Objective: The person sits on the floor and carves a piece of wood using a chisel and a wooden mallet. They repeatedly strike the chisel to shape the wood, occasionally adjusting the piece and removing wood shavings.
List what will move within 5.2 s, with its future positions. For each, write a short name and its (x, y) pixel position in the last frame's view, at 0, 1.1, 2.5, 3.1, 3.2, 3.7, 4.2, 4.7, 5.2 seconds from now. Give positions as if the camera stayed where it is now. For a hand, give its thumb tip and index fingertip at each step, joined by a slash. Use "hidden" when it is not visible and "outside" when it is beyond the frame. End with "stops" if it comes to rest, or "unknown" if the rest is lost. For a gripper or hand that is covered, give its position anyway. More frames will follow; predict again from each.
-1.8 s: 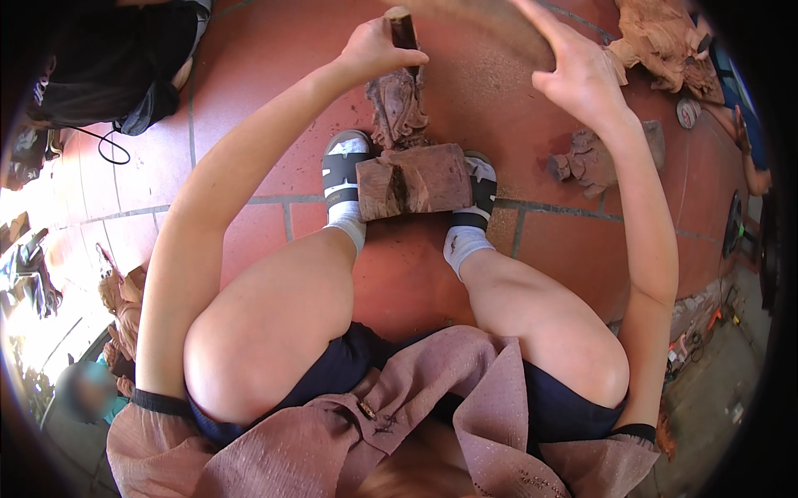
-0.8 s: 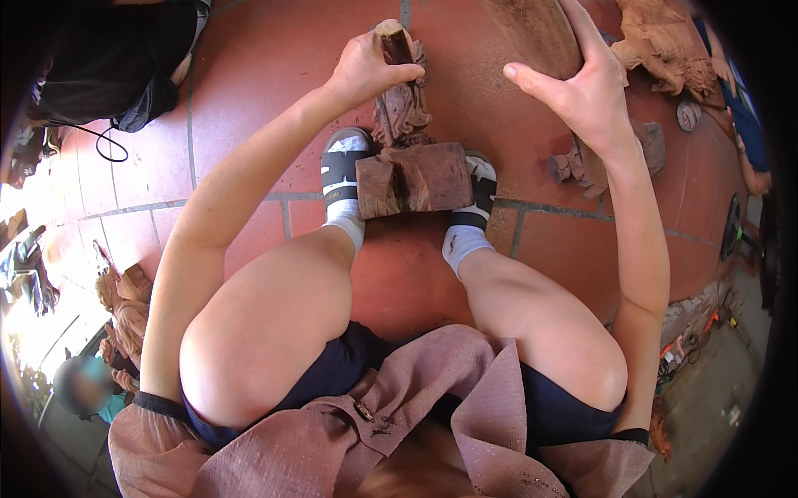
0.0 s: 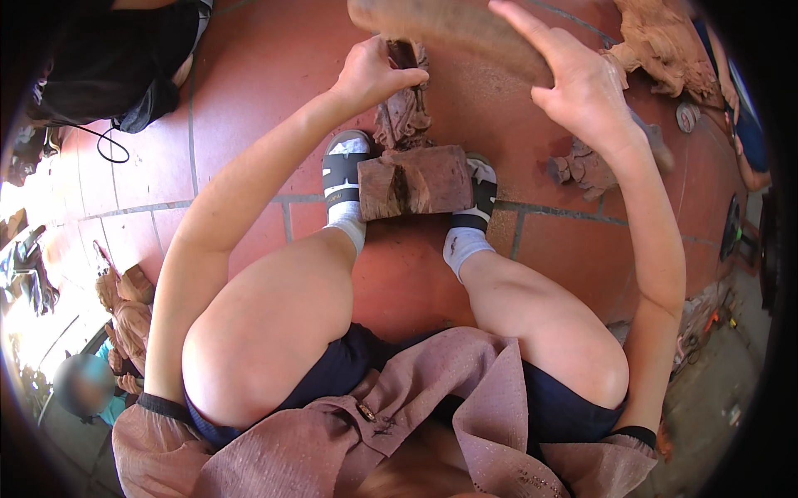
chisel with dark wooden handle: (404, 61) (413, 50) (413, 61) (406, 61) (411, 69) (386, 58) (422, 66) (384, 63) (380, 62)
long wooden mallet: (524, 59) (535, 44) (535, 54) (527, 63) (526, 61) (525, 68) (522, 50) (528, 68) (549, 54)
left hand: (420, 78)/(406, 51) (429, 65)/(410, 47) (426, 78)/(409, 55) (425, 80)/(408, 60) (430, 83)/(415, 62) (409, 73)/(394, 56) (439, 77)/(422, 53) (407, 78)/(393, 62) (405, 76)/(391, 61)
right hand: (545, 87)/(504, 1) (550, 73)/outside (536, 88)/outside (553, 93)/(513, 4) (549, 95)/(511, 4) (533, 96)/outside (548, 86)/outside (535, 99)/(507, 5) (535, 71)/outside

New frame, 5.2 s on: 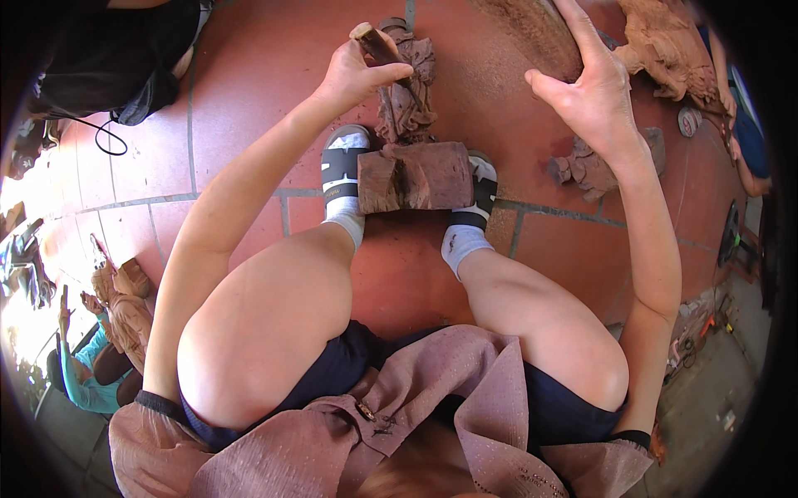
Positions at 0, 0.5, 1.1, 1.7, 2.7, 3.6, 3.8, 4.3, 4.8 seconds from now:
chisel with dark wooden handle: (384, 56) (413, 62) (364, 76) (389, 67) (468, 60) (495, 89) (495, 91) (493, 94) (492, 87)
long wooden mallet: (557, 52) (527, 63) (527, 84) (535, 50) (562, 96) (581, 153) (581, 148) (603, 149) (577, 154)
left hand: (409, 71)/(396, 55) (426, 81)/(411, 62) (392, 82)/(375, 72) (411, 78)/(393, 60) (476, 84)/(473, 47) (489, 113)/(509, 77) (490, 115)/(511, 83) (490, 116)/(505, 92) (490, 108)/(500, 84)
right hand: (542, 70)/outside (554, 91)/(508, 2) (546, 111)/(506, 19) (523, 73)/outside (550, 137)/(561, 77) (556, 186)/(574, 145) (556, 184)/(574, 144) (565, 172)/(589, 147) (554, 177)/(585, 138)

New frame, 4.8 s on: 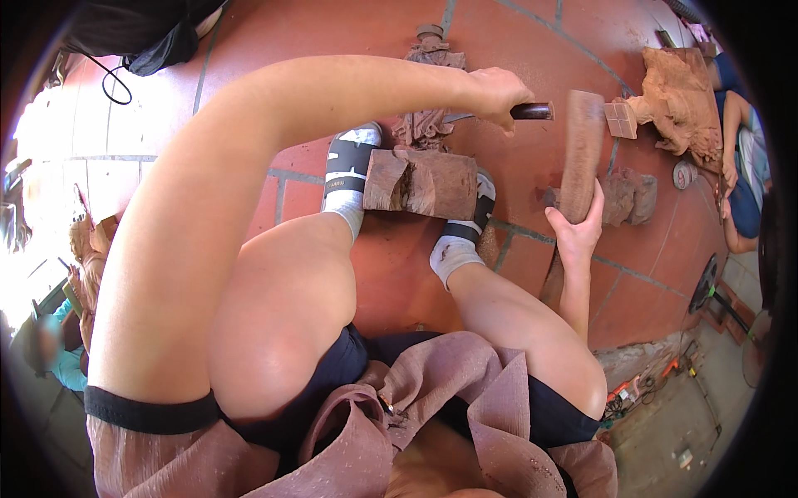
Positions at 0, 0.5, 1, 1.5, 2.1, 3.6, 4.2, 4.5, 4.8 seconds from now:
chisel with dark wooden handle: (512, 112) (508, 107) (516, 69) (408, 72) (422, 77) (413, 71) (454, 80) (406, 42) (372, 66)
long wooden mallet: (577, 189) (568, 189) (575, 192) (567, 155) (530, 54) (576, 70) (547, 99) (551, 147) (579, 165)
left hand: (506, 131)/(520, 111) (495, 127)/(513, 108) (514, 91)/(515, 79) (423, 81)/(423, 68) (438, 89)/(433, 75) (435, 86)/(429, 72) (460, 62)/(457, 56) (424, 57)/(422, 40) (385, 71)/(379, 51)
right hand: (552, 207)/(588, 176) (550, 209)/(583, 172) (548, 210)/(579, 178) (550, 182)/(579, 122) (538, 88)/(512, 0) (560, 86)/outside (568, 135)/(547, 57) (527, 186)/(543, 147) (539, 181)/(555, 162)

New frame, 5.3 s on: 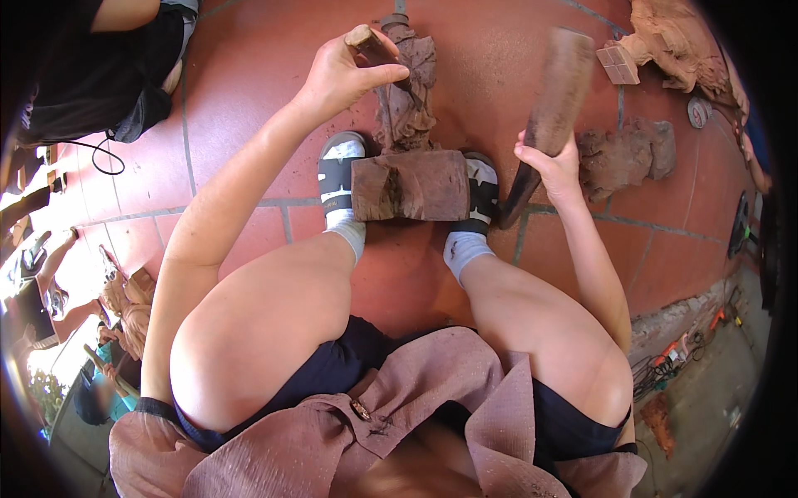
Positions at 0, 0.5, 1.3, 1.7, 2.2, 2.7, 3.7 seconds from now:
chisel with dark wooden handle: (383, 57) (405, 57) (322, 78) (383, 104) (296, 86) (323, 75) (336, 97)
long wooden mallet: (549, 127) (539, 49) (519, 166) (517, 161) (511, 169) (514, 165) (478, 106)
left hand: (400, 72)/(392, 55) (420, 73)/(411, 55) (326, 83)/(326, 57) (397, 124)/(395, 100) (301, 87)/(299, 65) (335, 68)/(324, 63) (362, 106)/(343, 88)
right hand: (520, 147)/(534, 116) (544, 76)/outside (507, 203)/(514, 158) (500, 200)/(507, 158) (497, 208)/(502, 169) (501, 199)/(504, 178) (480, 144)/(466, 65)

